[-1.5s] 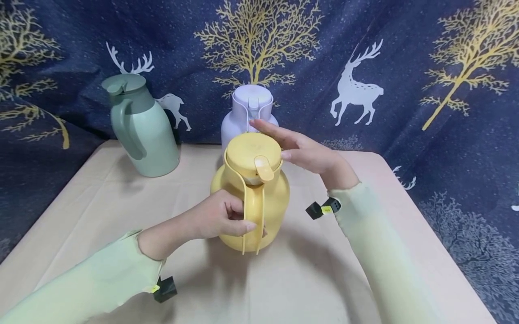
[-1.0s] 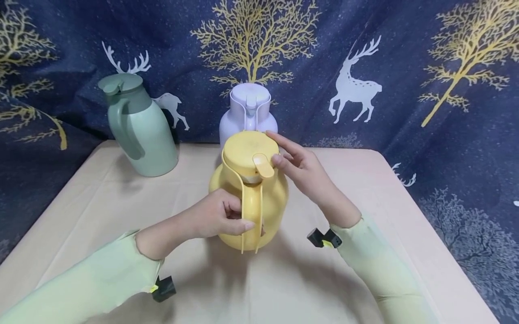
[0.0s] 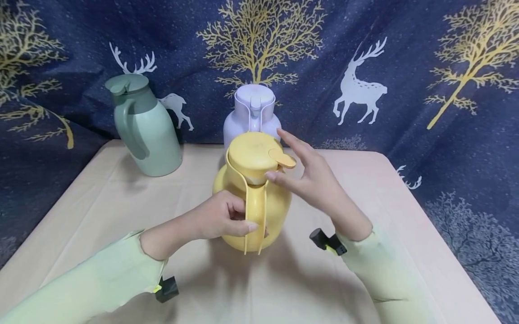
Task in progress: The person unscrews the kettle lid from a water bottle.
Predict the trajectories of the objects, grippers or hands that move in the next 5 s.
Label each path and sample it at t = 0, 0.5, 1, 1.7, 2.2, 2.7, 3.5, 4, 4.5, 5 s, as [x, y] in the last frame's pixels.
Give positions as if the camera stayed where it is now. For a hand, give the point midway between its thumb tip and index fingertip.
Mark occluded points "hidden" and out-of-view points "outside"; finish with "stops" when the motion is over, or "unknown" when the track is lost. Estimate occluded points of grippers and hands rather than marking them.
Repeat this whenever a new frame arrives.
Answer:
yellow kettle lid: [255, 153] [256, 153] [256, 153] [257, 153] [256, 153] [256, 154] [257, 152] [257, 147] [261, 139] [276, 127]
right hand: [270, 148] [263, 151] [262, 147] [283, 154] [268, 153] [262, 148] [260, 148] [263, 142] [265, 131] [284, 116]

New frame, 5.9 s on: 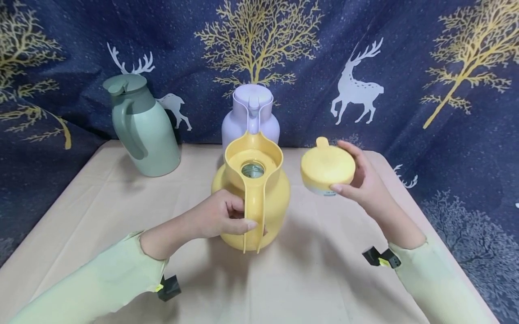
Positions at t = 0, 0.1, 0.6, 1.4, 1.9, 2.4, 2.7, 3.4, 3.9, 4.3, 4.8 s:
yellow thermos kettle: [251, 196] [251, 196] [252, 196] [252, 196] [253, 196] [252, 195] [252, 196] [252, 196] [254, 197] [267, 199] [303, 194]
yellow kettle lid: [328, 169] [327, 177] [326, 210] [326, 220] [319, 222] [305, 226] [305, 225] [309, 226] [312, 225] [320, 224] [341, 222]
left hand: [259, 228] [259, 228] [257, 229] [258, 229] [258, 229] [258, 228] [261, 226] [262, 220] [264, 224] [276, 227] [308, 217]
right hand: [334, 164] [332, 174] [327, 206] [325, 219] [311, 220] [299, 222] [303, 226] [315, 225] [316, 225] [323, 226] [345, 223]

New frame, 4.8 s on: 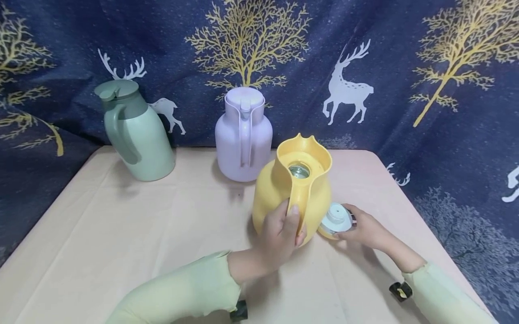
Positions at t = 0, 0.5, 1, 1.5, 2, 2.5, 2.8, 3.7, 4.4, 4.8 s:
yellow thermos kettle: [294, 193] [311, 178] [320, 157] [321, 152] [321, 152] [323, 151] [325, 146] [323, 138] stops
yellow kettle lid: [335, 221] [348, 211] [350, 198] [351, 188] [352, 186] [354, 183] [355, 180] [352, 158] stops
left hand: [300, 216] [321, 189] [334, 158] [332, 152] [332, 162] [340, 165] [342, 159] [344, 148] [344, 152] [343, 154]
right hand: [339, 222] [353, 213] [356, 200] [354, 189] [352, 189] [354, 186] [353, 184] [349, 162] [346, 161] [350, 160]

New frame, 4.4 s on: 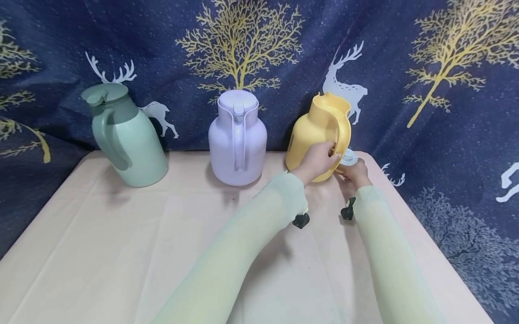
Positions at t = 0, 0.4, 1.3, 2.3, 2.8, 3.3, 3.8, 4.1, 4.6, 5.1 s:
left hand: [338, 154] [338, 156] [313, 186] [190, 135] [196, 121] [204, 122] [212, 126] [216, 130] [215, 132] [217, 136]
right hand: [341, 162] [345, 161] [360, 161] [306, 127] [279, 116] [269, 117] [258, 127] [256, 131] [255, 131] [257, 136]

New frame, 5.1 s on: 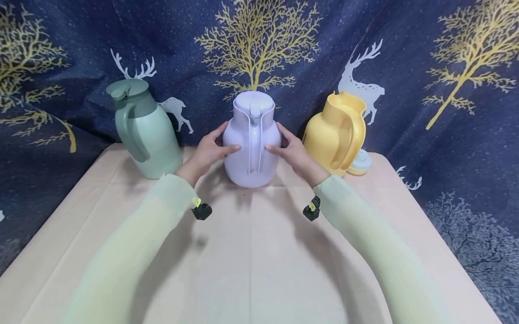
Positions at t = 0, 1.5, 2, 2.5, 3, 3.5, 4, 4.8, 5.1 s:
lavender thermos kettle: [252, 145] [251, 182] [251, 187] stops
lavender kettle lid: [254, 102] [254, 135] [254, 141] stops
left hand: [231, 133] [226, 170] [226, 177] [225, 181] [226, 174] [259, 204] stops
right hand: [270, 133] [274, 174] [275, 181] [275, 185] [275, 185] [274, 184] [279, 177] [259, 148] [255, 148]

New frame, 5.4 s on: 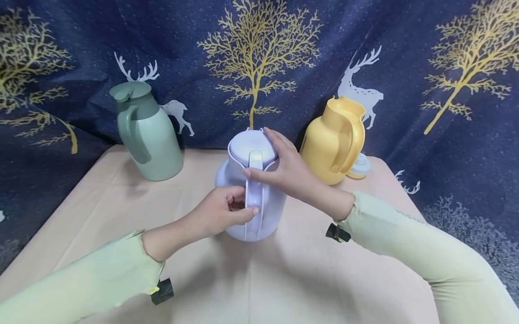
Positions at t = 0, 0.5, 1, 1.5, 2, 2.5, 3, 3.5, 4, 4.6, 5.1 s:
right hand: [255, 148] [253, 150] [254, 149] [254, 149] [254, 150] [256, 150] [257, 149] [264, 151] [265, 148] [269, 147] [266, 144]

